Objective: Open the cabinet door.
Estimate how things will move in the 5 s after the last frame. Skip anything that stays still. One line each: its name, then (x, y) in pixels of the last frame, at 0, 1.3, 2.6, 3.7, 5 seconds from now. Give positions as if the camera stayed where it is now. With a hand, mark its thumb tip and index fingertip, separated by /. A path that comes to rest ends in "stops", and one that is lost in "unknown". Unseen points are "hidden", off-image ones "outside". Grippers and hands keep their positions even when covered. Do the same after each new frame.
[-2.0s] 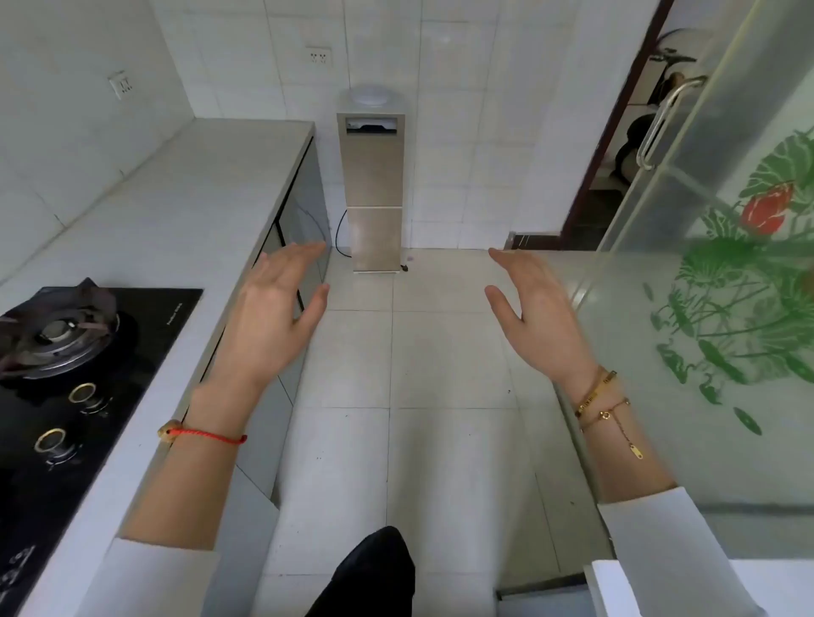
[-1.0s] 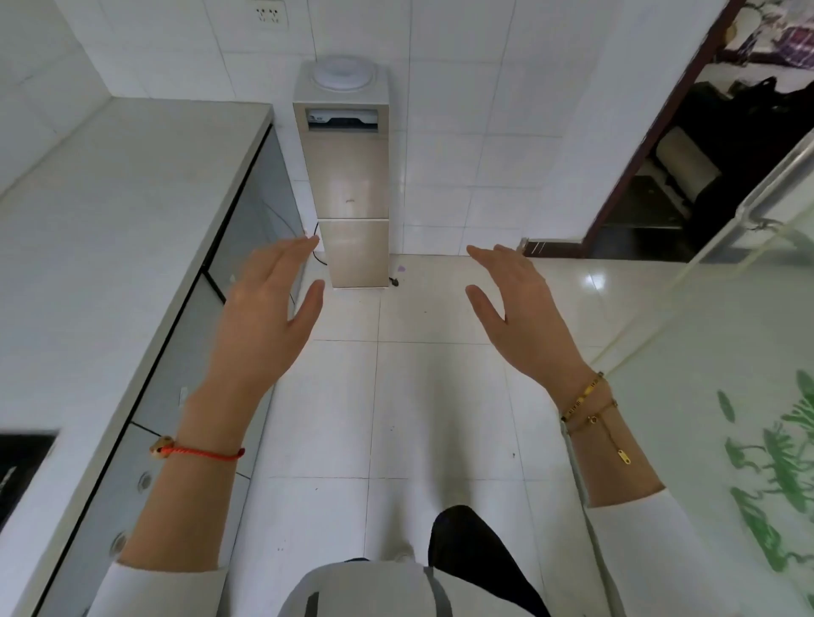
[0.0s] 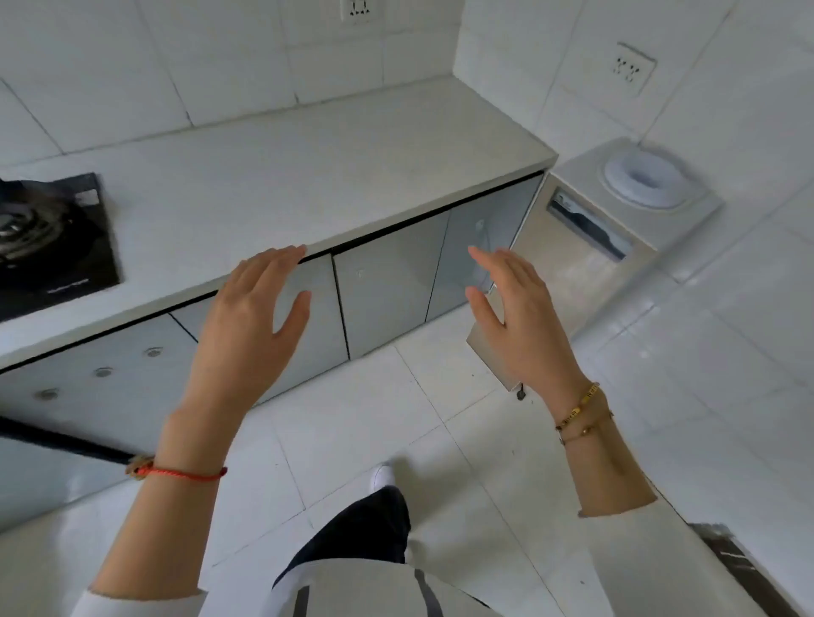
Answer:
grey cabinet door with black frame: (280, 331) (280, 331) (280, 331) (276, 327) (274, 353)
left hand: (303, 293)/(298, 252) (301, 226)/(282, 203) (326, 309)/(316, 295) (316, 258)/(312, 249) (344, 331)/(318, 329)
right hand: (473, 288)/(475, 254) (392, 175)/(379, 155) (369, 275)/(361, 260) (345, 257)/(340, 239) (348, 325)/(337, 312)

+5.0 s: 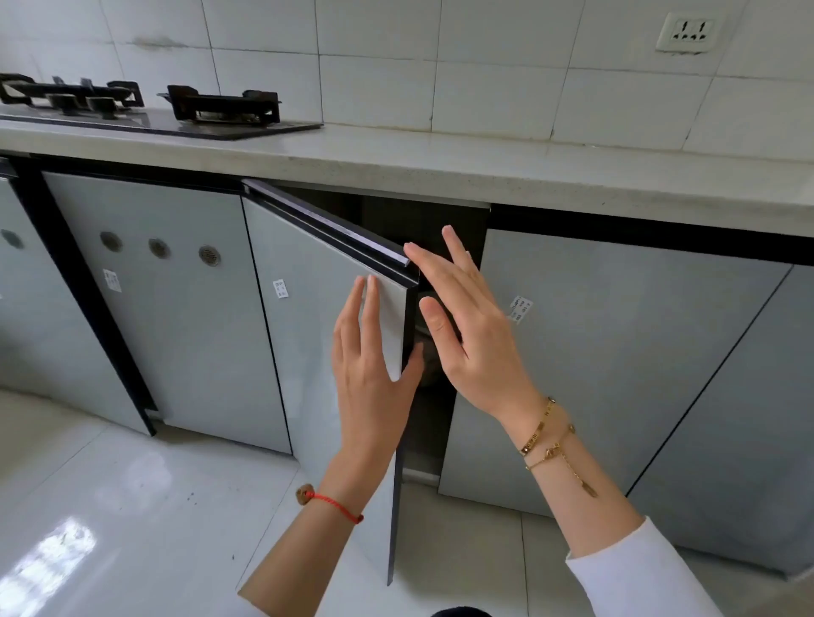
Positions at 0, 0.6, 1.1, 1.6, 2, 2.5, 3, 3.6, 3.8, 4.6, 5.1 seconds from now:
grey cabinet door with black frame: (328, 369) (274, 400) (223, 408) (208, 392) (212, 391) (203, 369) stops
grey cabinet door with black frame: (591, 369) (591, 369) (591, 369) (591, 369) (591, 369) (591, 369) (591, 369) (591, 369) (579, 354) (577, 400) (642, 479)
left hand: (420, 341)/(371, 285) (250, 393)/(204, 329) (70, 416)/outside outside outside outside (289, 329)/(264, 274) (471, 272)/(456, 234) (486, 267)/(472, 238) (512, 333)/(517, 306) (665, 470)/(671, 405)
right hand: (424, 295)/(417, 248) (237, 328)/(203, 278) (12, 339)/outside outside outside (25, 333)/(9, 256) (313, 292)/(317, 237) (495, 242)/(507, 197) (497, 245)/(508, 201) (527, 299)/(549, 244) (674, 411)/(755, 337)

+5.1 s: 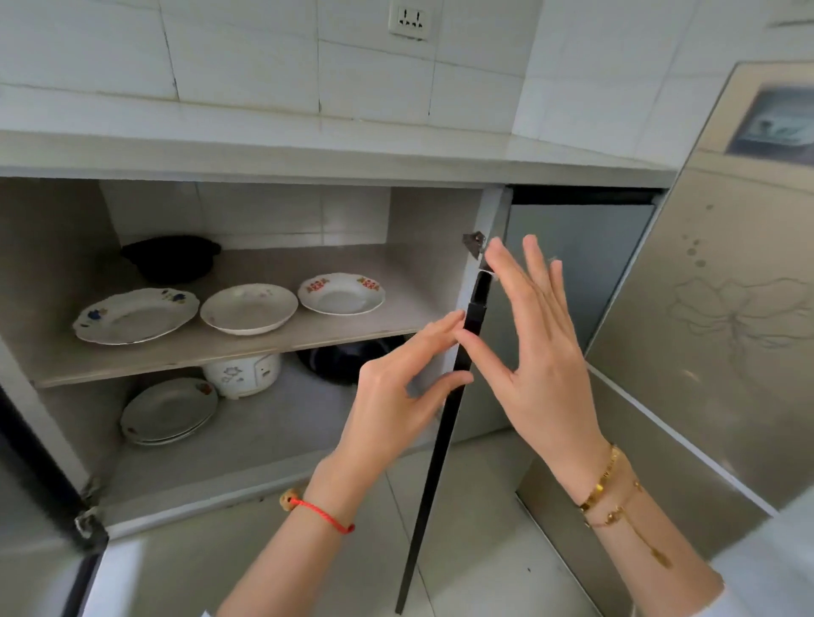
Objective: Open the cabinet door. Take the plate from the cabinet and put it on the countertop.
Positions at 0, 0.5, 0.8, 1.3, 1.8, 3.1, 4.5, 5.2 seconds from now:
grey cabinet door with black frame: (458, 388) (515, 389) (529, 383) (535, 376) (545, 423) stops
left hand: (468, 373)/(461, 321) (594, 413)/(591, 339) (661, 423)/(666, 339) (714, 409)/(728, 332) (711, 404)/(731, 331) (150, 386)/(113, 311) (84, 327)/(74, 322) (95, 344)/(94, 330)
right hand: (462, 324)/(497, 251) (610, 345)/(662, 277) (691, 347)/(744, 279) (758, 332)/(807, 275) (761, 331)/(813, 271) (313, 339)/(316, 284) (180, 309)/(192, 321) (187, 318)/(182, 322)

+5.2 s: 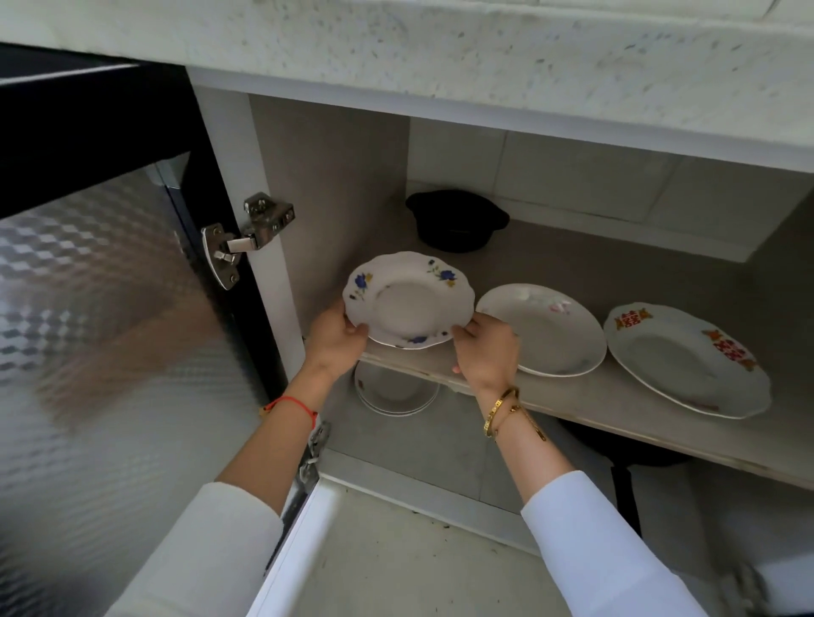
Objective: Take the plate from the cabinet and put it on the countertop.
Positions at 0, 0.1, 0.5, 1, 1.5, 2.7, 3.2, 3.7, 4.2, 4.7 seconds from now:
scalloped plate with blue flowers: (408, 300) (412, 303) (417, 377) (418, 494) hidden hidden outside outside outside outside
left hand: (361, 328)/(365, 308) (364, 335)/(369, 310) (355, 410)/(339, 378) (324, 572)/(292, 495) unknown
right hand: (459, 330)/(453, 339) (465, 335)/(457, 342) (490, 414)/(488, 390) (531, 573)/(537, 511) unknown

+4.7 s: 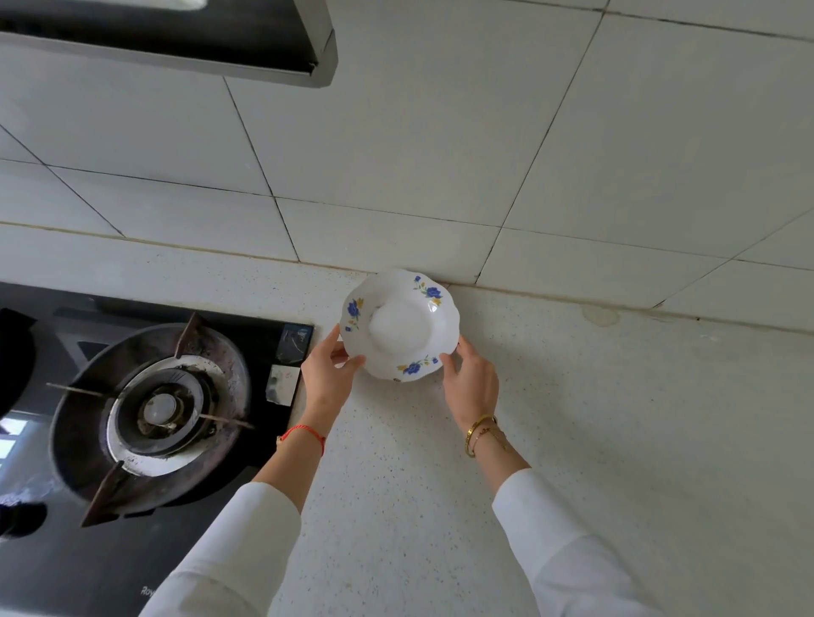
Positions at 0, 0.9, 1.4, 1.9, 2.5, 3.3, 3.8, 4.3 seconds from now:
round plate with pink flowers: (488, 573) (488, 573) (488, 573) (488, 573) (488, 573) (488, 573) (488, 573) (484, 547)
left hand: (363, 359)/(346, 322) (381, 381)/(360, 330) outside/(447, 563) outside outside outside (449, 570)/(443, 548) (451, 537)/(441, 526)
right hand: (441, 353)/(450, 334) (501, 388)/(532, 342) outside/(680, 562) outside outside outside (522, 581)/(528, 568) (508, 550)/(515, 550)

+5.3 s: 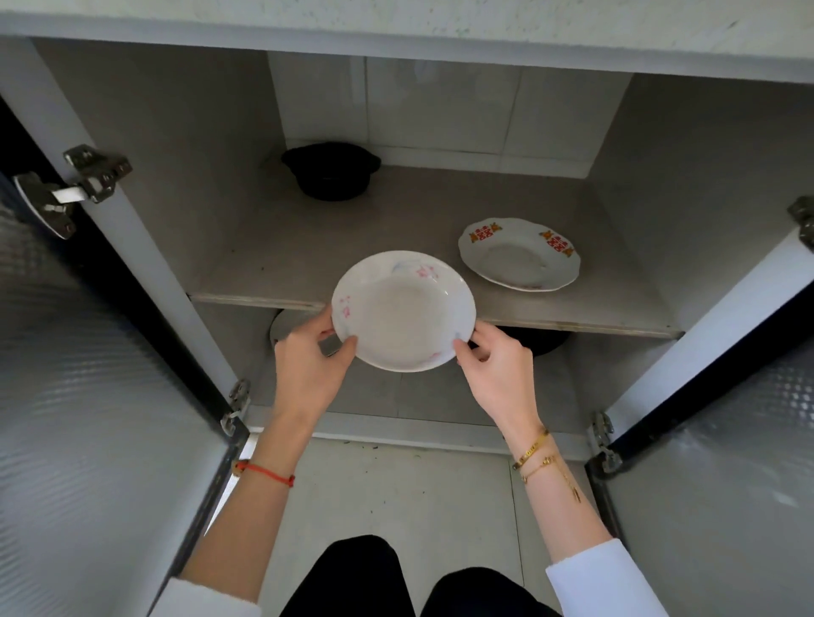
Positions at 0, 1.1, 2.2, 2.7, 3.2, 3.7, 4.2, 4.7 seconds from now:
round plate with pink flowers: (403, 310) hidden hidden hidden outside outside outside outside
left hand: (353, 340)/(352, 308) (84, 354)/(46, 188) unknown
right hand: (457, 341)/(453, 333) (608, 340)/(602, 161) unknown

